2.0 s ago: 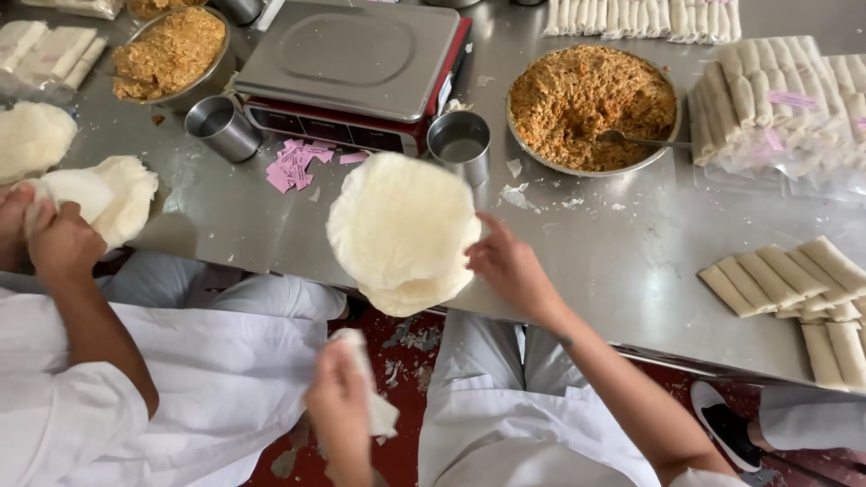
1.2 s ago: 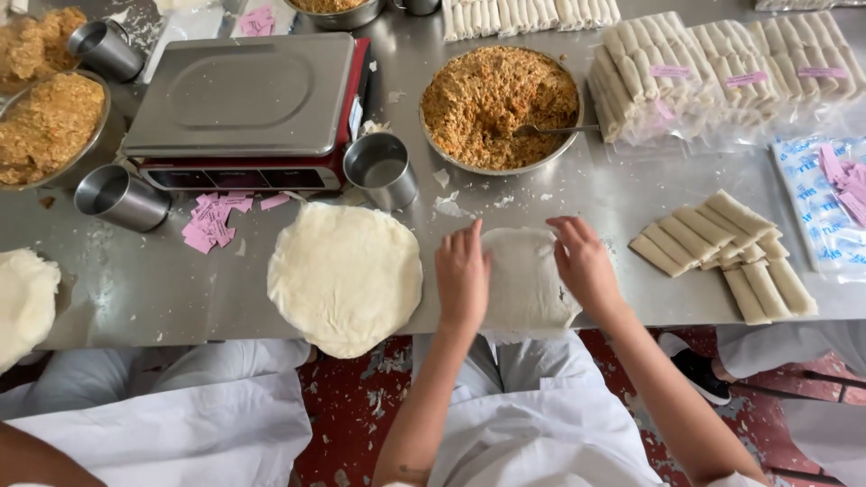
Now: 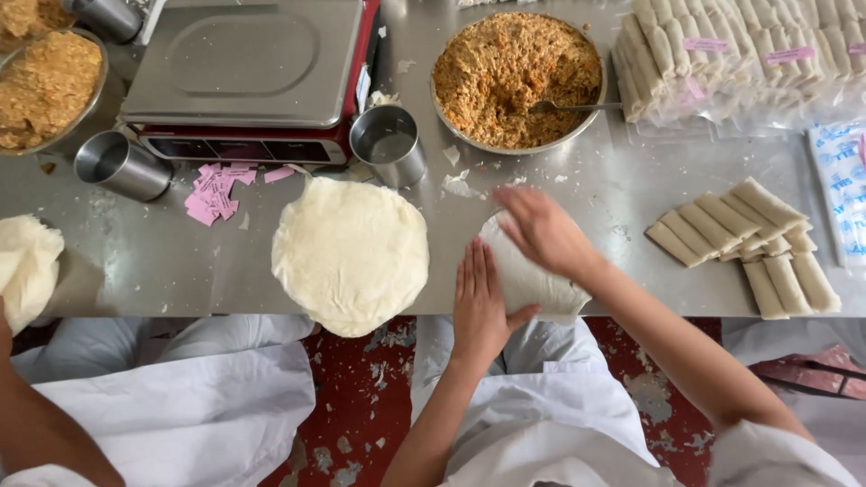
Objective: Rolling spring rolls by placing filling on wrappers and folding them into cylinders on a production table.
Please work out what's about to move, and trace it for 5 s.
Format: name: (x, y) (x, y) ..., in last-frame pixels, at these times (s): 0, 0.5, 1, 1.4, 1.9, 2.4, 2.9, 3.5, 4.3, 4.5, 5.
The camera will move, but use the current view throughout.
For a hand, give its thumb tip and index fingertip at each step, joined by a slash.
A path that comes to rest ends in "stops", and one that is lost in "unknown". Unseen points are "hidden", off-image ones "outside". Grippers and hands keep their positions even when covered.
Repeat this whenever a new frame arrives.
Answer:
metal fork: (571, 107) (571, 107) (573, 103) (574, 100) (559, 99) (565, 82) (558, 288) (587, 109) (563, 109) (564, 99) (563, 274)
left hand: (544, 310)/(489, 250) (536, 298)/(488, 252) (566, 299)/(544, 256) (569, 326)/(557, 264) (562, 324)/(559, 263) (567, 331)/(558, 260) (504, 326)/(496, 265) (507, 324)/(497, 264) (507, 323)/(498, 267) (506, 323)/(499, 265) (513, 325)/(496, 260)
right hand: (495, 228)/(486, 201) (532, 186)/(531, 181) (600, 88)/(597, 91) (588, 108)/(584, 105) (569, 104)/(562, 103) (573, 90)/(570, 88) (579, 292)/(568, 283) (597, 106)/(598, 107) (567, 114)/(565, 106) (568, 106)/(566, 97) (578, 273)/(571, 263)

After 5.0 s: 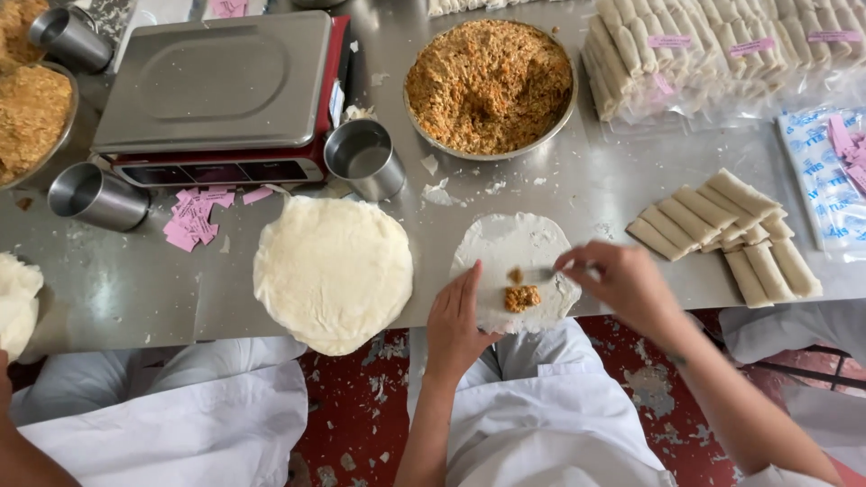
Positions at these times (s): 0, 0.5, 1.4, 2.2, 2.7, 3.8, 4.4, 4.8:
thin spring roll wrapper: (516, 272) (516, 272) (515, 276) (516, 270) (512, 254) (517, 253) (509, 250) (505, 250)
metal fork: (547, 272) (537, 283) (555, 240) (541, 119) stops
left hand: (503, 326)/(479, 262) (507, 326)/(481, 261) (508, 323)/(496, 292) (524, 311)/(515, 273) (485, 275)/(492, 266) (501, 278)/(488, 266) (522, 288)/(518, 276) (508, 286)/(505, 261)
right hand: (562, 270)/(555, 261) (543, 286)/(543, 281) (569, 244)/(568, 244) (533, 298)/(523, 275) (548, 264)/(541, 257) (542, 268)/(552, 245) (528, 277)/(528, 244) (516, 287)/(514, 269)

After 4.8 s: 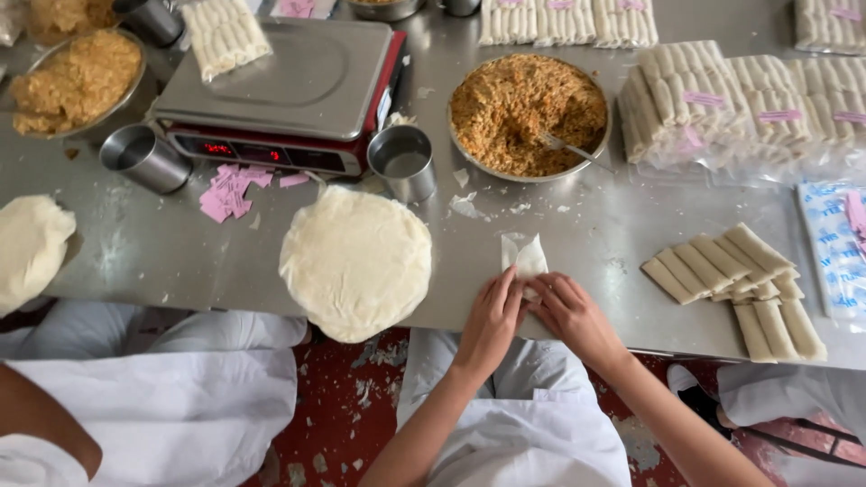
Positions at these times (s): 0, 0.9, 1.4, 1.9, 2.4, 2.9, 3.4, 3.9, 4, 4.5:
thin spring roll wrapper: (524, 266) (526, 256) (524, 239) (528, 312) (538, 329) (800, 331) stops
thin spring roll wrapper: hidden hidden hidden hidden hidden hidden hidden (471, 268) (488, 283) (496, 285)
small bunch of round wrappers: (356, 260) (356, 260) (356, 260) (356, 260) (356, 260) (356, 260) (359, 260) (446, 277) (469, 283) (485, 292)
left hand: (520, 301)/(522, 277) (515, 254)/(520, 246) (513, 247)/(515, 238) (520, 312)/(521, 300) (522, 323)/(524, 313) (393, 295)/(376, 265) (370, 294)/(367, 269) (466, 294)/(448, 261) (476, 297)/(466, 269) (502, 264)/(499, 263)
right hand: (529, 304)/(529, 286) (538, 250)/(536, 243) (537, 244)/(528, 236) (542, 308)/(536, 296) (540, 340)/(530, 294) (790, 336)/(861, 323) (694, 309)/(707, 295) (492, 278)/(510, 254) (519, 285)/(526, 259) (527, 268)/(535, 266)

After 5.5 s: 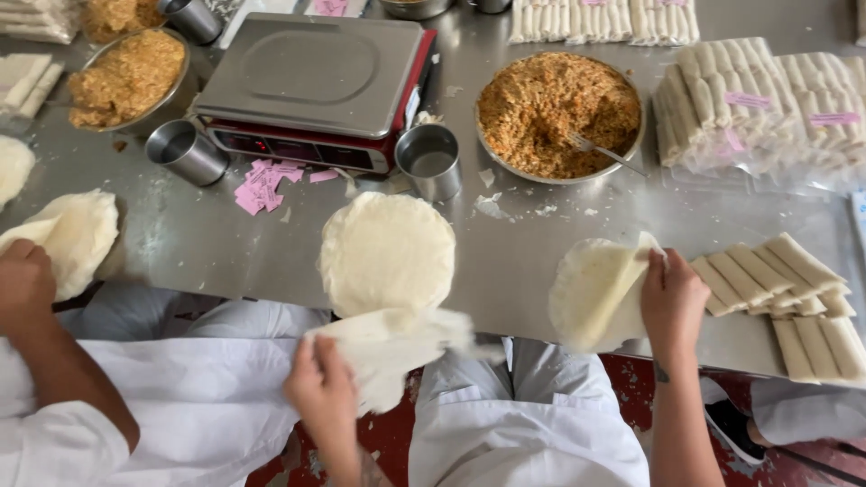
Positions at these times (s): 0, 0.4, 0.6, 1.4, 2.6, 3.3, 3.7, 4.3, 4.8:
thin spring roll wrapper: (386, 349) outside (285, 483) (563, 285) (558, 280) (556, 283) (557, 287) (555, 285) (559, 299)
small bunch of round wrappers: (602, 291) (400, 236) (377, 248) (386, 256) stops
left hand: (322, 343)/(339, 348) outside (250, 451)/(260, 450) (522, 251)/(513, 257) (521, 273)/(500, 262) (491, 269)/(476, 257) (503, 280)/(494, 276) (522, 269)/(522, 249) (556, 275)/(553, 250)
right hand: (657, 253)/(649, 272) (452, 211)/(440, 203) (442, 261)/(441, 222) (599, 259)/(613, 220) (551, 314)/(561, 269) (538, 326)/(528, 302) (541, 284)/(540, 254) (587, 263)/(576, 234) (480, 198)/(471, 179)

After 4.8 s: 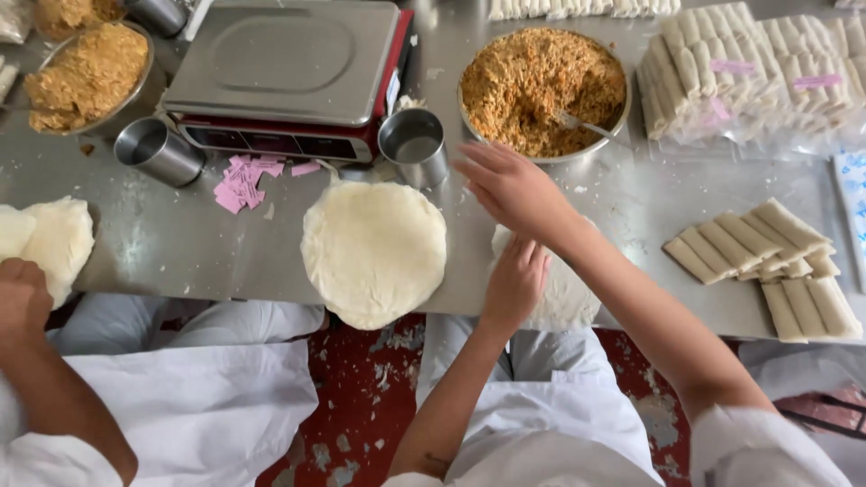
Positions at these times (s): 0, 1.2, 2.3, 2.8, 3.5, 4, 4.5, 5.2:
thin spring roll wrapper: (552, 277) (547, 261) (547, 261) (547, 261) (547, 261) (547, 261) (549, 253) (551, 236)
metal fork: (590, 127) (590, 127) (588, 104) (590, 110) (592, 168) (568, 272) (588, 139) (604, 107)
left hand: (548, 253)/(543, 228) (552, 288)/(516, 239) (605, 334)/(595, 261) unknown
right hand: (466, 180)/(455, 162) (565, 180)/(557, 178) (604, 109)/(592, 108) (594, 115)/(588, 108) (601, 186)/(598, 175) (584, 274)/(581, 267) (598, 166)/(591, 150) (563, 277)/(556, 254)

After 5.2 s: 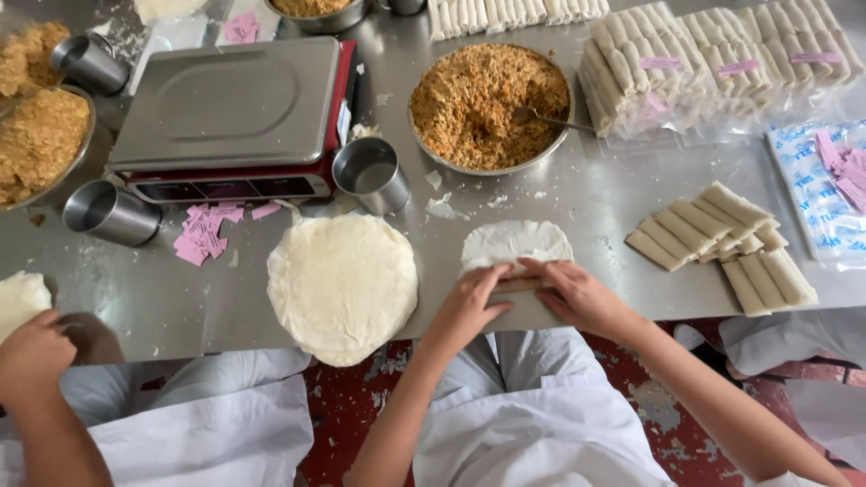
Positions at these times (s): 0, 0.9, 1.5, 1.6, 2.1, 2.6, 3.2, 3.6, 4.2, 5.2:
thin spring roll wrapper: (517, 257) (512, 251) (520, 253) (522, 253) (512, 251) (512, 252) (516, 243) (509, 239) (523, 273) (730, 288)
left hand: (514, 309)/(513, 271) (483, 256)/(461, 236) (492, 266)/(471, 245) (504, 269)/(480, 246) (528, 289)/(516, 264) (511, 271)/(510, 259) (507, 241)/(505, 238) (503, 248)/(503, 229) (514, 278)/(516, 267) (465, 324)/(454, 295)
right hand: (538, 293)/(527, 271) (544, 259)/(548, 258) (548, 271)/(562, 249) (552, 271)/(561, 242) (524, 278)/(519, 270) (529, 266)/(532, 259) (521, 237)/(521, 230) (523, 239)/(517, 232) (532, 277)/(525, 267) (713, 306)/(754, 288)

